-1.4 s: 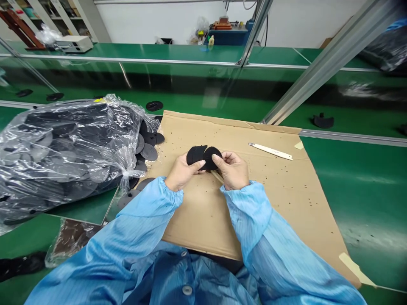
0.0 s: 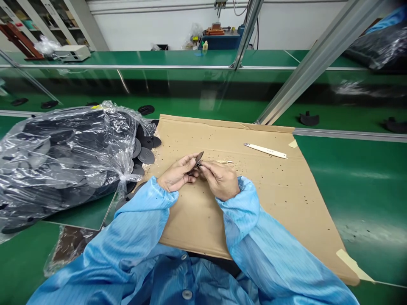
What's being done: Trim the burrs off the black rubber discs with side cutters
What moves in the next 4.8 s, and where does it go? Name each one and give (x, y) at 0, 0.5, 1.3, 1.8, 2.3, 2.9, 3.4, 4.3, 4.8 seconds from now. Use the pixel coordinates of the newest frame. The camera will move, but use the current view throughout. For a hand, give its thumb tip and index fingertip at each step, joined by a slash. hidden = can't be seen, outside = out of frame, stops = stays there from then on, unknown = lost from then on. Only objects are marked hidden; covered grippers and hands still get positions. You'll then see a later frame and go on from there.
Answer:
stack of black rubber discs: (196, 164) (191, 160) (176, 157) (178, 158) (195, 140) (190, 107) stops
black semicircular rubber piece: (308, 119) (308, 119) (308, 119) (308, 119) (308, 119) (308, 119) (308, 119) (293, 115) (291, 130)
left hand: (196, 160)/(201, 156) (192, 155)/(195, 154) (174, 149)/(196, 149) (176, 147)/(196, 150) (196, 138)/(195, 133) (224, 129)/(221, 114) (212, 158)/(209, 149) (216, 161)/(214, 154) (213, 152)/(209, 153)
right hand: (203, 167)/(196, 164) (204, 163)/(203, 153) (205, 171)/(211, 159) (204, 168)/(210, 158) (202, 165)/(207, 156) (201, 165)/(206, 156) (215, 159)/(217, 150) (279, 119)/(285, 120) (292, 138)/(303, 130)

